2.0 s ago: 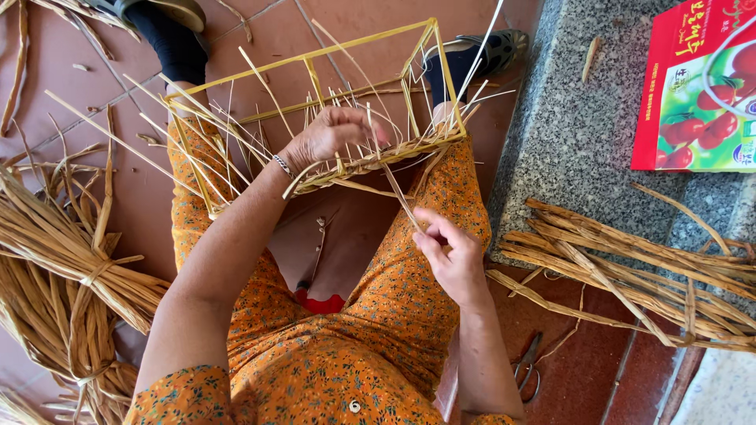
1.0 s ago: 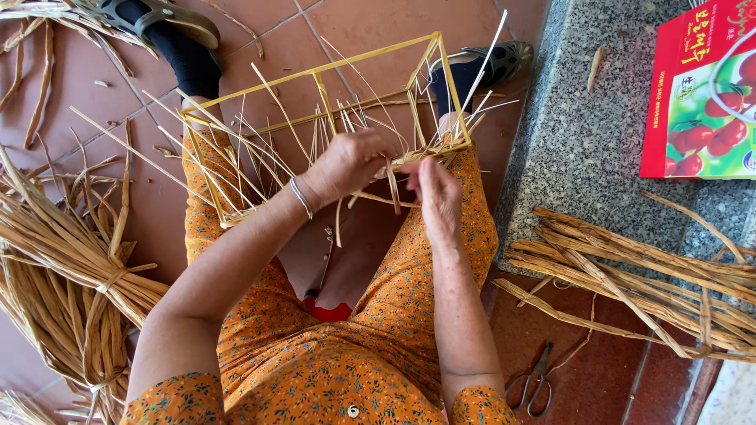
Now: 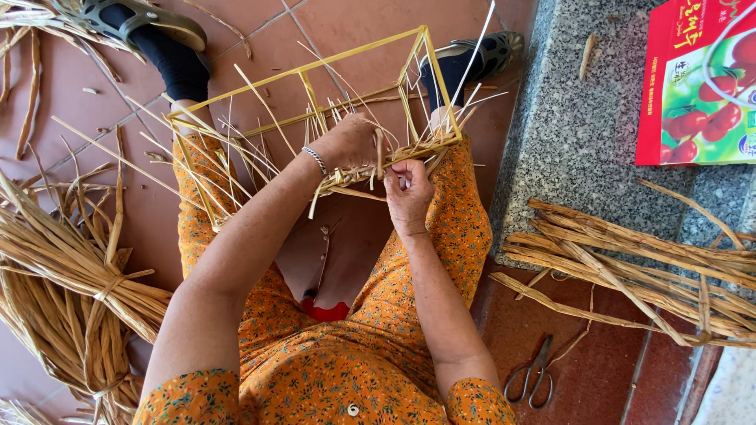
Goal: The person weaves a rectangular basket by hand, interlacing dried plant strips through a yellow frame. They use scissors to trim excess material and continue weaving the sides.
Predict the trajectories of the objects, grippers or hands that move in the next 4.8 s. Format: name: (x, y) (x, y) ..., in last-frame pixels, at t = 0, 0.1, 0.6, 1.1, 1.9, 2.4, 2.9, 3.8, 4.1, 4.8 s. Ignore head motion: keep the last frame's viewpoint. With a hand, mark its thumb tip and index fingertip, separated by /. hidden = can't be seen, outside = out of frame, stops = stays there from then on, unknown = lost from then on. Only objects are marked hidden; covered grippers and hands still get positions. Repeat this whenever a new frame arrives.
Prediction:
dried plant weaving strip: (380, 155) (380, 156) (376, 165) (374, 162) (429, 220) (395, 175) (403, 184) (393, 180) (390, 175) (383, 160)
left hand: (379, 161)/(377, 152) (381, 158)/(378, 149) (387, 158)/(387, 161) (384, 158)/(390, 153) (373, 178)/(378, 162) (378, 174)/(380, 155) (380, 169)/(384, 155) (374, 154)/(380, 141) (381, 154)/(381, 129) (382, 160)/(388, 152)
right hand: (385, 166)/(395, 165) (385, 166)/(394, 165) (385, 170)/(390, 168) (380, 171)/(387, 173) (474, 279)/(478, 278) (398, 180)/(406, 179) (421, 197)/(417, 193) (408, 195)/(403, 207) (400, 160)/(395, 179) (389, 164)/(403, 164)

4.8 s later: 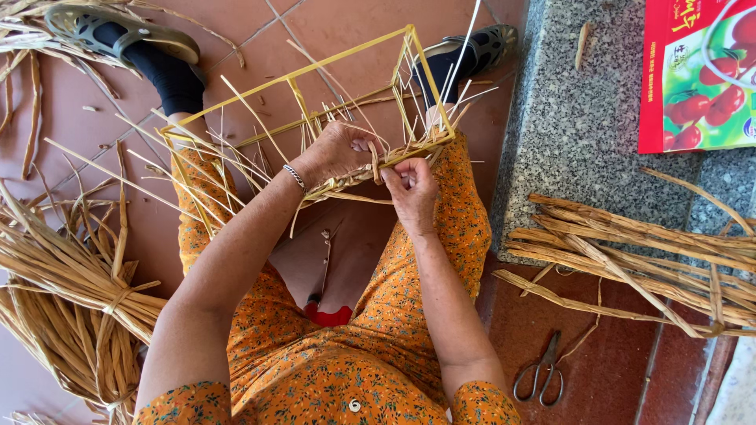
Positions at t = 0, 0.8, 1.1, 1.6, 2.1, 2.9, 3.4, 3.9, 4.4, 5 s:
dried plant weaving strip: (376, 163) (372, 163) (376, 166) (436, 187) (402, 175) (417, 186) (379, 154) (372, 140) (380, 141) (378, 149)
left hand: (375, 163)/(381, 155) (383, 164)/(390, 152) (380, 157)/(379, 150) (372, 164)/(381, 160) (380, 177)/(377, 167) (355, 151)/(381, 136) (376, 162)/(375, 139) (390, 144)/(394, 133) (393, 155)/(394, 142) (386, 154)/(392, 146)
right hand: (382, 166)/(396, 165) (383, 172)/(392, 167) (405, 173)/(409, 180) (490, 204)/(496, 204) (398, 178)/(410, 176) (423, 195)/(415, 191) (387, 168)/(390, 183) (398, 161)/(408, 158) (394, 158)/(407, 160) (394, 162)/(403, 163)

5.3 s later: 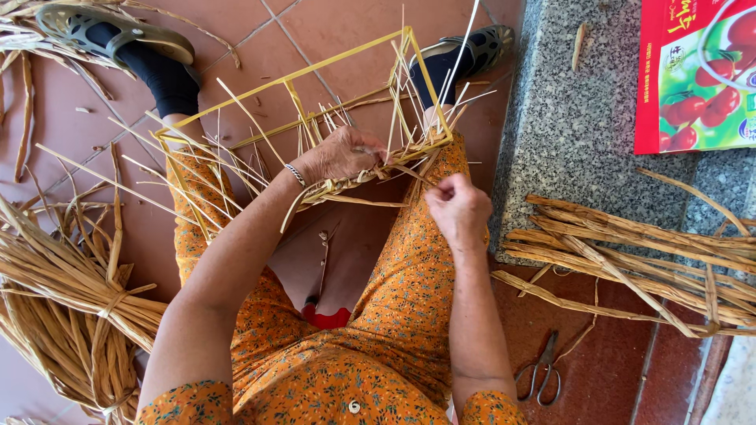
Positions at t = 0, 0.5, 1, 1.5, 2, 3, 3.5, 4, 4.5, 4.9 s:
dried plant weaving strip: (416, 176) (429, 179) (408, 170) (403, 171) (391, 176) (385, 153) (386, 157) (385, 158) (408, 176) (428, 185)
left hand: (373, 163)/(388, 161) (385, 156)/(384, 156) (391, 158)/(386, 157) (382, 158)/(382, 159) (362, 132)/(381, 136) (381, 145)/(394, 145) (393, 155)/(389, 146) (390, 161)/(394, 149) (380, 165)/(387, 160) (376, 164)/(387, 158)
right hand: (440, 185)/(444, 187) (469, 194)/(475, 196) (406, 168)/(418, 165) (409, 176)/(421, 181) (404, 202)/(399, 185) (397, 164)/(405, 162) (393, 159)/(406, 163) (393, 166)/(402, 161) (429, 192)/(433, 193) (466, 216)/(471, 214)

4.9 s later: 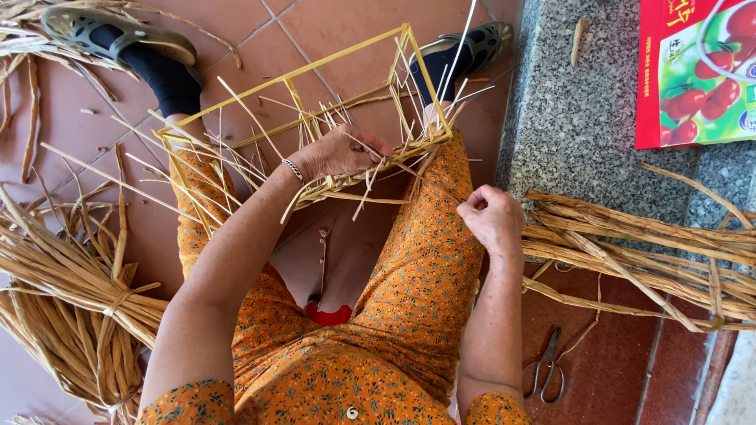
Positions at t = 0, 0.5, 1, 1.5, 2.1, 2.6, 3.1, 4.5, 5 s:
dried plant weaving strip: (428, 182) (406, 167) (407, 173) (407, 170) (394, 149) (387, 150) (395, 149) (396, 154) (394, 157)
left hand: (376, 161)/(387, 155) (380, 170)/(387, 159) (384, 164)/(390, 158) (376, 161)/(390, 147) (387, 149)/(390, 133) (391, 153)/(396, 148) (396, 153)/(395, 140) (398, 152)/(389, 148) (394, 151)/(395, 148)
right hand: (465, 212)/(471, 210) (405, 165)/(416, 167) (418, 181)/(418, 173) (421, 175)/(418, 178) (398, 149)/(396, 159) (396, 156)/(404, 156) stops

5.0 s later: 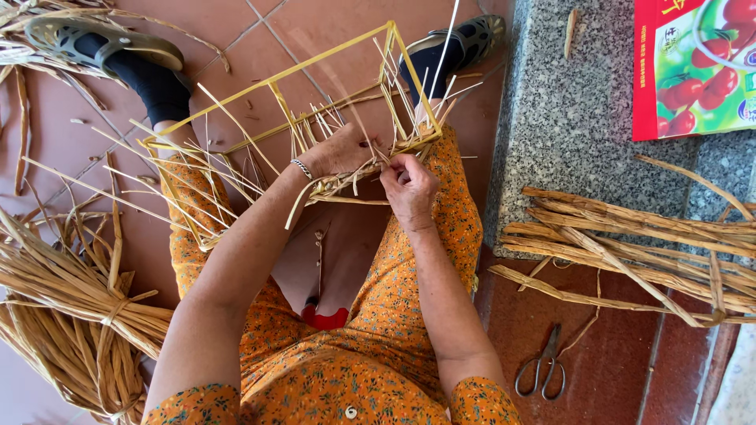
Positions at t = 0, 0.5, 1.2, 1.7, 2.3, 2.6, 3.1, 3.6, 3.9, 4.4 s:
dried plant weaving strip: (383, 158) (383, 156) (411, 176) (413, 175) (399, 162) (395, 145) (396, 152) (393, 142) (389, 144) (393, 150)
left hand: (382, 152)/(383, 149) (385, 152)/(388, 150) (382, 153)/(386, 150) (384, 157)/(385, 157) (384, 166)/(389, 155) (389, 148)/(389, 142) (384, 111)/(387, 100) (384, 117)/(390, 110) (392, 130)/(398, 133) (395, 150)/(403, 139)
right hand: (386, 162)/(389, 160) (383, 165)/(395, 161) (439, 192)/(444, 195) (420, 193)/(433, 168) (397, 167)/(396, 166) (414, 146)/(403, 152) (394, 151)/(406, 151) (393, 151)/(404, 153) (397, 149)/(405, 151) (397, 148)/(411, 149)

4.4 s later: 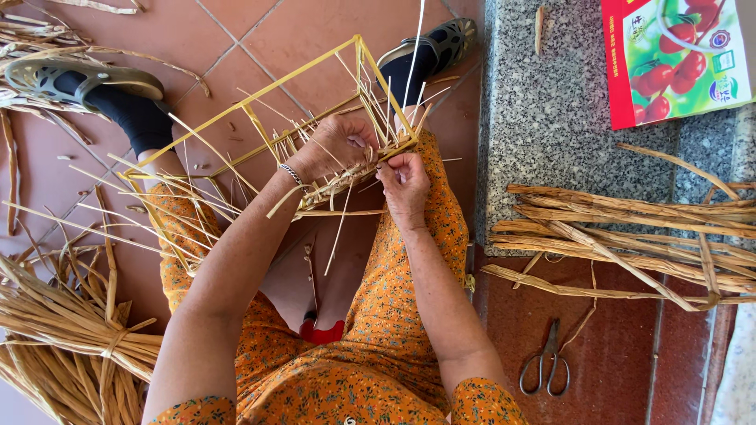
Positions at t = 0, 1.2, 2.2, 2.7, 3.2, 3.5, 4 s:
dried plant weaving strip: (372, 159) (375, 161) (384, 169) (388, 172) (409, 183) (386, 170) (380, 176)
left hand: (373, 159)/(380, 148) (370, 159)/(385, 152) (378, 160)/(376, 152) (365, 165)/(381, 157) (372, 149)/(367, 160) (371, 155)/(362, 154) (368, 154)/(368, 150)
right hand: (376, 157)/(389, 157) (375, 164)/(381, 160) (373, 164)/(379, 160) (400, 175)/(402, 180) (431, 199)/(448, 161) (379, 169)/(390, 170) (383, 187)/(386, 178)

